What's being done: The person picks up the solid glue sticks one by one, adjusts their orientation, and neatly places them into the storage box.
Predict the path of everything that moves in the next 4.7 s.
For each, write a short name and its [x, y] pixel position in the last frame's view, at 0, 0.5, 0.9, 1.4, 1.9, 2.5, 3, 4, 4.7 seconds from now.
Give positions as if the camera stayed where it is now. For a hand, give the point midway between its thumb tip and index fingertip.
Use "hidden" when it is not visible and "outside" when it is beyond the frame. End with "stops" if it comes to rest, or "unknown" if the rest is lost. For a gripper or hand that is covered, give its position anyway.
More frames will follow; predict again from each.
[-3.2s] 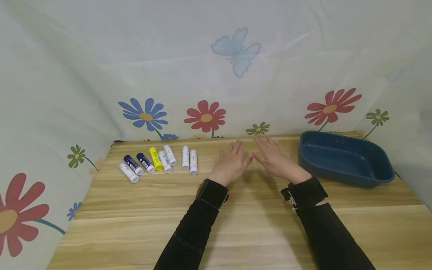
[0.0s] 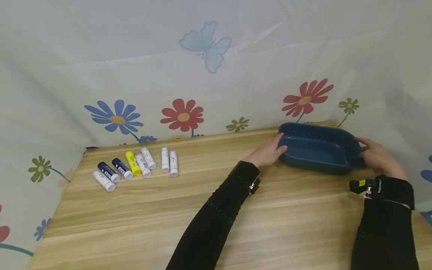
blue plastic storage box: [320, 149] [317, 148] [304, 142] [270, 139] [237, 144] [227, 151] [225, 158] [230, 166] [230, 165]
left hand: [285, 139] [282, 138] [270, 135] [236, 137] [204, 145] [192, 155] [190, 160] [194, 165] [193, 165]

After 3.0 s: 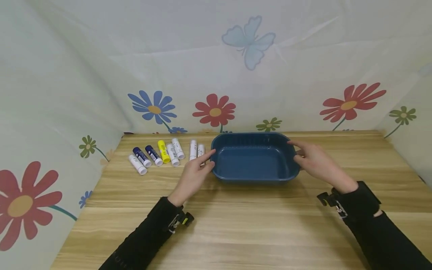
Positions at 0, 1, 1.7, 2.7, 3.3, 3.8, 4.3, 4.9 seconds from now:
blue plastic storage box: [254, 157] [257, 166] stops
left hand: [218, 155] [221, 161] [221, 160] [200, 148] [198, 147] [207, 145] [213, 148] [212, 152]

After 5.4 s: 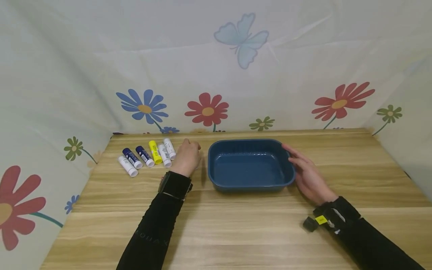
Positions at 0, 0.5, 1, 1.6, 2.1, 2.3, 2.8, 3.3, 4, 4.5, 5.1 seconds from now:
white glue stick: hidden hidden [199, 150] [209, 147] [216, 152] [216, 153] [225, 158] [225, 162] [222, 167] [221, 171] [220, 174]
left hand: [203, 151] [208, 153] [207, 148] [219, 143] [227, 150] [228, 151] [235, 154] [236, 159] [233, 164] [230, 170] [228, 166]

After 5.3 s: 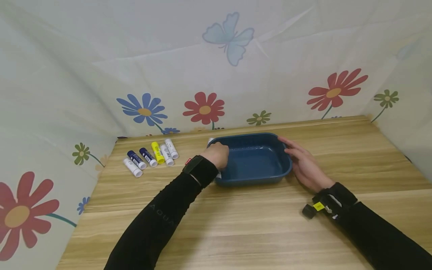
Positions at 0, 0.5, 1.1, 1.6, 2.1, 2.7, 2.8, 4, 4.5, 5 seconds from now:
white glue stick: hidden hidden [209, 148] [209, 148] [209, 148] [209, 148] [209, 148] [204, 152] [204, 153] [198, 141]
left hand: [227, 162] [228, 162] [219, 135] [209, 136] [206, 138] [208, 143] [210, 142] [214, 147] [212, 147] [208, 136]

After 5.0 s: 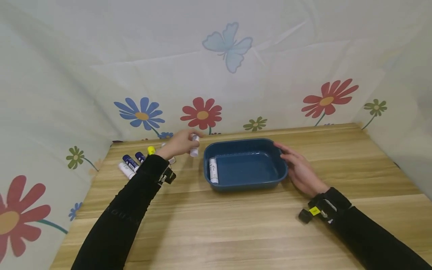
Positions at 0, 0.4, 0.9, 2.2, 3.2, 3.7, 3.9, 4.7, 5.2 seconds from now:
white glue stick: [195, 146] [209, 147] [229, 148] [226, 170] [221, 173] stops
left hand: [205, 141] [218, 142] [238, 142] [233, 166] [228, 166] stops

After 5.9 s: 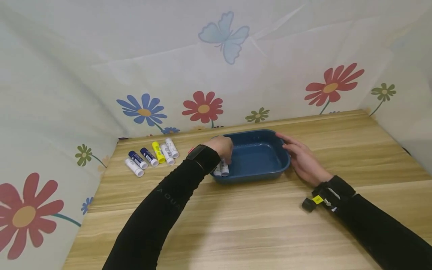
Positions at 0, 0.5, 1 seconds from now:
left hand: [232, 160] [230, 136] [202, 123]

